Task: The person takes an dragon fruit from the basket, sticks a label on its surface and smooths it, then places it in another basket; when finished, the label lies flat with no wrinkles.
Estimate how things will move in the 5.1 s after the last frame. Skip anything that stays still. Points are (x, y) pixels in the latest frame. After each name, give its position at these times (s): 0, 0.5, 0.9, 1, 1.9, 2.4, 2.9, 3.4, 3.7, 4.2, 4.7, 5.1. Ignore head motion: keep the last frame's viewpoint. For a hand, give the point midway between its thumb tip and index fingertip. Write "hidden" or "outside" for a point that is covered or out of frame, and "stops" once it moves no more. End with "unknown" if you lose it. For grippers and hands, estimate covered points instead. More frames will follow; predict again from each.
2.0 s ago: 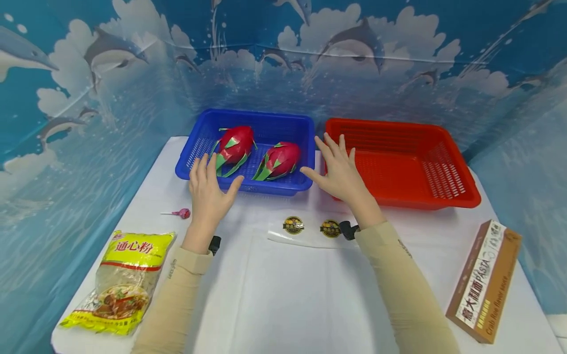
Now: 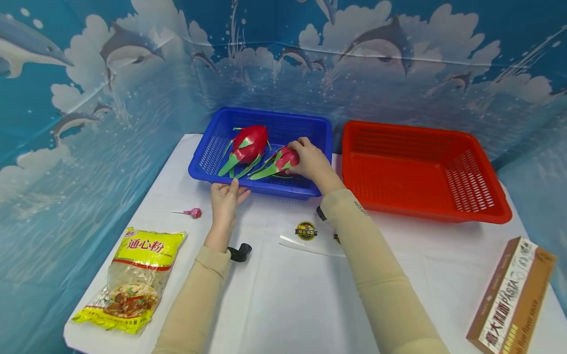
pink dragon fruit: (287, 160) (294, 149) (315, 188) (322, 210) (319, 284) (313, 281) (315, 285) stops
left hand: (242, 180) (241, 181) (241, 181) (241, 181) (240, 180) (240, 181) (240, 181) (241, 181) (243, 184) (271, 206) (287, 220) (290, 222)
right hand: (295, 158) (305, 148) (327, 189) (336, 214) (333, 288) (325, 282) (325, 285) (325, 285) (326, 285) (336, 261) (330, 226) (319, 225)

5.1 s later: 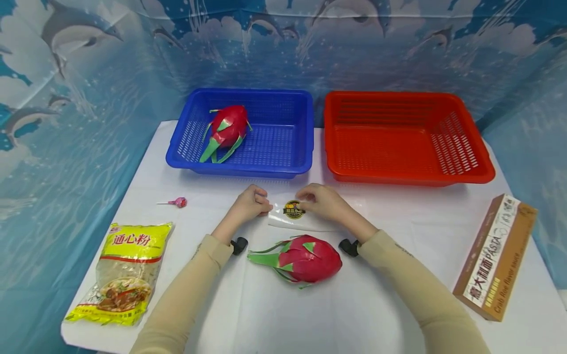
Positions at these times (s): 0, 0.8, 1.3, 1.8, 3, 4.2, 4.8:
round black and gold label: (294, 209) (295, 209) (313, 225) (321, 260) (317, 263) hidden hidden
left hand: (278, 201) (279, 201) (279, 202) (279, 203) (308, 244) (322, 252) (324, 254)
right hand: (307, 202) (309, 203) (328, 219) (333, 252) (327, 255) (318, 247) (321, 246)

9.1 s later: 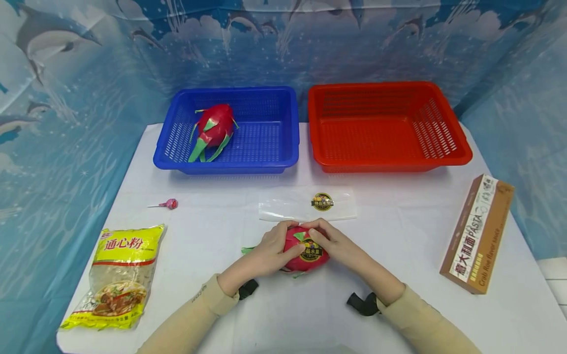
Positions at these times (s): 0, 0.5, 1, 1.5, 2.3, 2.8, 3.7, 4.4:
pink dragon fruit: (299, 249) (300, 248) (300, 249) (300, 249) (301, 249) (300, 249) (301, 250) (311, 211)
round black and gold label: (310, 251) (310, 250) (311, 251) (309, 250) (309, 250) (309, 251) (310, 252) (313, 207)
left hand: (309, 235) (309, 235) (309, 235) (311, 240) (310, 242) (309, 245) (309, 245) (314, 203)
right hand: (313, 230) (314, 232) (315, 231) (316, 230) (389, 171) (474, 132) (473, 149) (472, 150)

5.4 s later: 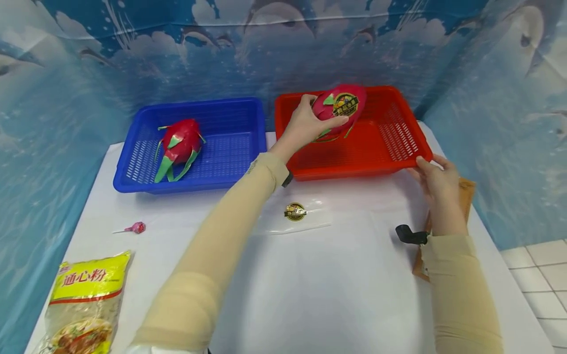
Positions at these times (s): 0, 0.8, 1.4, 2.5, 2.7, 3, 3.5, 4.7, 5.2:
pink dragon fruit: (335, 110) (334, 152) (333, 151) (326, 135) stops
round black and gold label: (346, 105) (353, 153) (351, 146) (341, 126) stops
left hand: (341, 108) (352, 145) (331, 155) (317, 139) (316, 136) (316, 134) (318, 130) (173, 184) (174, 181)

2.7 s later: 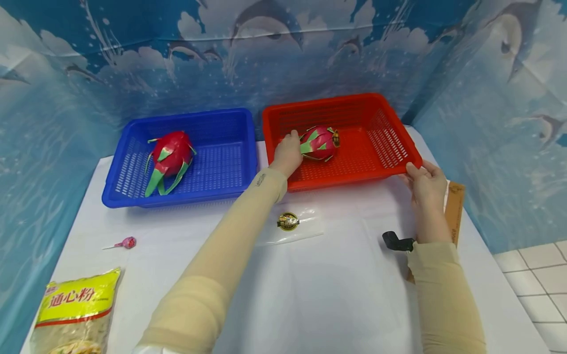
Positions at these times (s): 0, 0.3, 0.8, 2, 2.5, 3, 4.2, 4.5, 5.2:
left hand: (307, 145) (306, 143) (307, 140) (163, 197) stops
right hand: (424, 158) (425, 157) (426, 160) (427, 160) (426, 160) (428, 160) (208, 139) (196, 150) (197, 148)

